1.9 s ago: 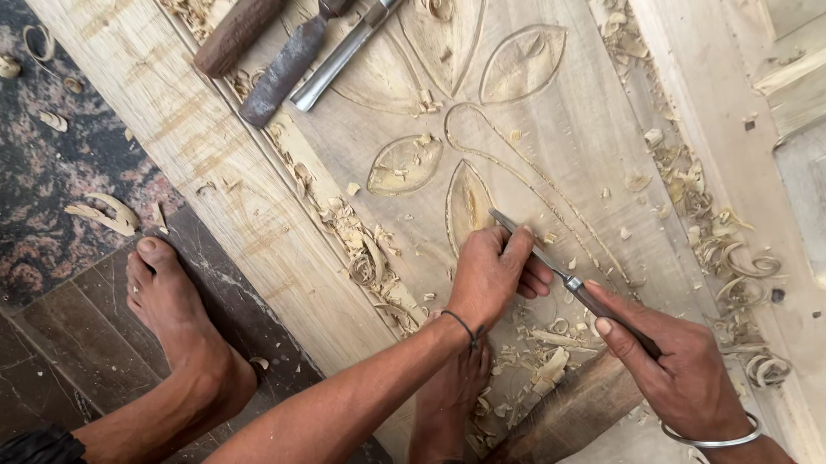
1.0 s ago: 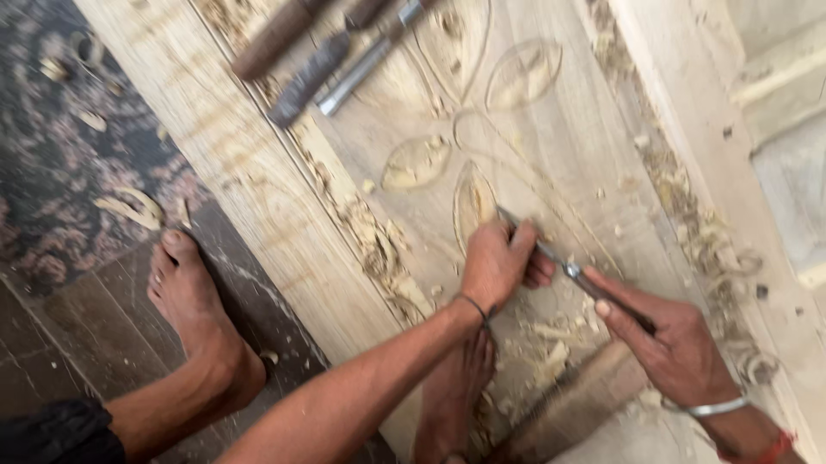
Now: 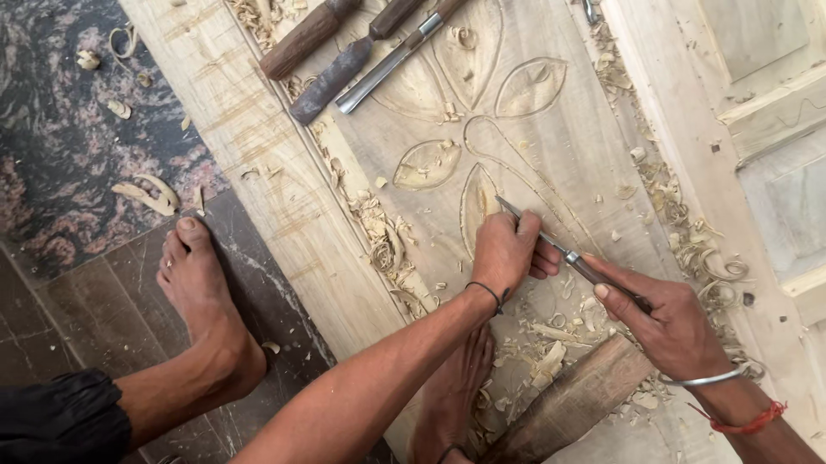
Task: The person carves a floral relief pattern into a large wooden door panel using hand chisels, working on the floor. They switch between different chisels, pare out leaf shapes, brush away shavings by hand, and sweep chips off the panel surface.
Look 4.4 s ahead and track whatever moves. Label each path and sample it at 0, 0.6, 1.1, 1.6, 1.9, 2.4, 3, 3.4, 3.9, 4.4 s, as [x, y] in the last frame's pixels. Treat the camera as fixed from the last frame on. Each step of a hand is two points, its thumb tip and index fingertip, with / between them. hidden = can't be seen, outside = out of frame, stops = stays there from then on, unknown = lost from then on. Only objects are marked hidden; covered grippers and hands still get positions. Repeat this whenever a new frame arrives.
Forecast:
flat chisel with wooden handle: [574, 259] [564, 245] [563, 230] [561, 221] [556, 215] [553, 206] [550, 191] [555, 226] [547, 230] [540, 207]
left hand: [532, 210]/[545, 241] [523, 201]/[540, 232] [521, 190]/[537, 216] [513, 177]/[532, 206] [508, 179]/[529, 213] [504, 166]/[524, 199] [502, 162]/[527, 194] [507, 183]/[525, 213] [500, 188]/[519, 219] [491, 171]/[517, 200]
right hand: [600, 294]/[592, 258] [592, 276]/[582, 240] [594, 258]/[581, 225] [590, 248]/[578, 214] [590, 245]/[576, 213] [581, 229]/[574, 200] [583, 220]/[573, 194] [581, 249]/[571, 217] [567, 264]/[561, 232] [568, 239]/[560, 208]

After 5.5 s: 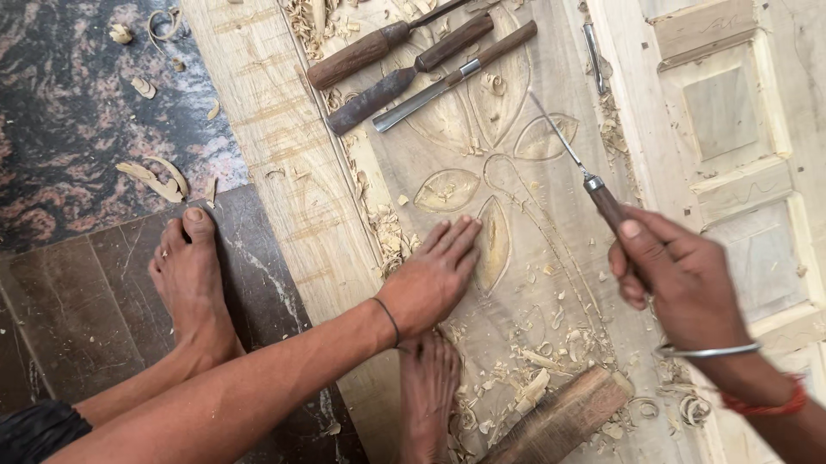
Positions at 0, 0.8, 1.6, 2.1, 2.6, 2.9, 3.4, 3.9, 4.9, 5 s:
flat chisel with wooden handle: [594, 186] [478, 266] [378, 245] [408, 274] [394, 263] [388, 260] [381, 247] [369, 246] [366, 238] [368, 232]
left hand: [478, 272]/[479, 250] [485, 219]/[485, 234] [394, 203]/[402, 219] [419, 234]/[427, 250] [411, 225]/[417, 241] [409, 223]/[415, 235] [406, 214]/[409, 229] [403, 212]/[405, 226] [392, 195]/[399, 216] [393, 197]/[399, 221]
right hand: [627, 226]/[599, 211] [476, 283]/[471, 282] [360, 274]/[390, 256] [389, 312]/[415, 289] [365, 297]/[391, 275] [359, 286]/[390, 265] [347, 277]/[380, 257] [331, 268]/[361, 253] [354, 240]/[341, 241] [362, 233]/[347, 244]

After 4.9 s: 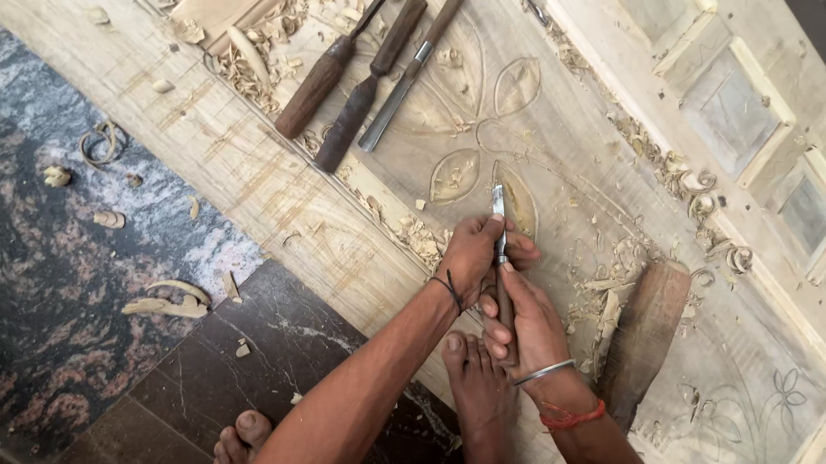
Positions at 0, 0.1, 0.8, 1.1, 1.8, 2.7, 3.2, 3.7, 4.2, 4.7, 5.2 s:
flat chisel with wooden handle: [501, 262] [500, 256] [500, 251] [496, 254] [493, 256] [478, 239] [476, 243] [597, 233] [601, 247] [589, 282] [632, 261]
left hand: [494, 210]/[511, 226] [498, 212]/[513, 231] [504, 214]/[513, 233] [502, 208]/[510, 229] [502, 210]/[509, 229] [492, 194]/[496, 215] [490, 195]/[495, 215] [501, 191]/[505, 187] [514, 278]/[524, 251] [567, 241]/[554, 256] [605, 220]/[606, 238]
right hand: [503, 268]/[485, 277] [506, 259]/[493, 277] [506, 258]/[492, 283] [501, 258]/[491, 283] [495, 259]/[488, 265] [479, 235]/[466, 252] [475, 235]/[461, 258] [602, 216]/[566, 220] [599, 267]/[584, 259] [600, 308]/[594, 284] [645, 286]/[635, 262]

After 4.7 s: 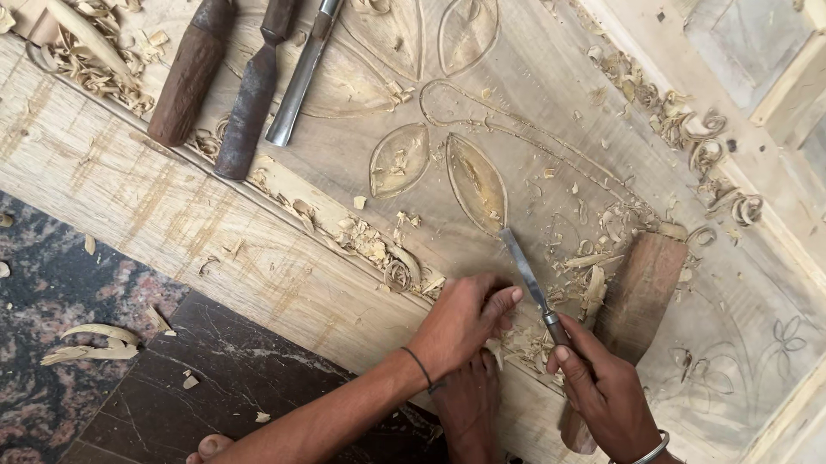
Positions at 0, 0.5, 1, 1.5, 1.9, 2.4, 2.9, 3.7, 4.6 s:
flat chisel with wooden handle: [551, 320] [612, 282] [625, 270] [625, 277] [608, 275] [597, 277] [584, 271] [563, 269] [538, 262]
left hand: [515, 292]/[504, 302] [571, 240]/[573, 260] [581, 231]/[583, 253] [577, 234]/[580, 251] [566, 231]/[568, 249] [556, 229]/[558, 248] [549, 227]/[553, 245] [535, 221]/[540, 240] [513, 211]/[522, 226]
right hand: [562, 357]/[558, 319] [618, 319]/[609, 284] [633, 306]/[621, 270] [630, 306]/[621, 272] [615, 307]/[605, 270] [605, 309]/[598, 275] [592, 310]/[586, 276] [572, 306]/[565, 272] [548, 308]/[539, 274]

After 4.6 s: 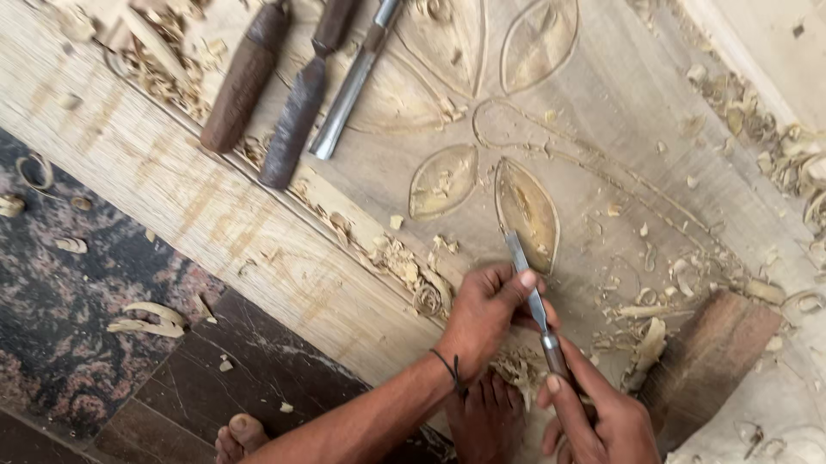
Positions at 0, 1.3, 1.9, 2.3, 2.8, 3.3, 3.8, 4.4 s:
flat chisel with wooden handle: [550, 342] [461, 252] [456, 252] [451, 267] stops
shiny steel gouge with wooden handle: [374, 39] [374, 39] [636, 236] [596, 377] [598, 360] [605, 366] [610, 359] [618, 365]
left hand: [531, 275]/[541, 291] [438, 193]/[431, 166] [449, 236]/[472, 201] [523, 328]/[503, 314] [597, 295]/[597, 320] [599, 297]/[597, 318] [596, 292]/[600, 311] [604, 297]/[606, 314]
right hand: [557, 387]/[556, 342] [496, 40]/outside [659, 263]/[653, 234] [610, 416]/[618, 371] [619, 408]/[619, 347] [618, 406]/[618, 351] [622, 396]/[620, 341] [633, 401]/[629, 346]

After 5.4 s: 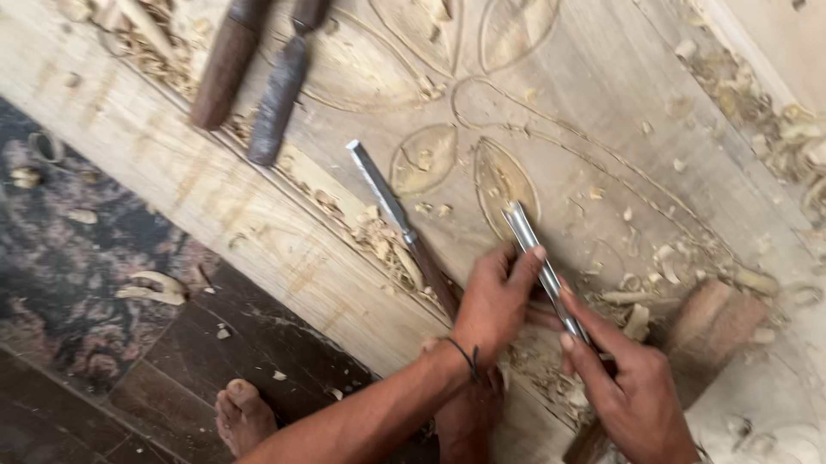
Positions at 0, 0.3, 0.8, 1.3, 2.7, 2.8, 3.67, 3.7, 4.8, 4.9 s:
shiny steel gouge with wooden handle: [563, 308] [562, 314] [558, 323] [558, 330] [546, 277] [550, 302] [568, 338] [568, 336] [567, 344] [563, 330]
left hand: [543, 256]/[550, 277] [540, 272]/[544, 289] [541, 267]/[543, 287] [538, 266]/[539, 282] [526, 231]/[535, 253] [529, 237]/[538, 257] [539, 270]/[551, 288] [539, 268]/[551, 286] [542, 273]/[552, 289] [540, 270]/[548, 283]
right hand: [576, 355]/[577, 308] [575, 366]/[575, 318] [567, 369]/[570, 321] [565, 368]/[567, 313] [558, 337]/[560, 288] [559, 333]/[559, 281] [589, 384]/[593, 342] [588, 381]/[593, 340] [586, 389]/[587, 348] [584, 384]/[584, 342]

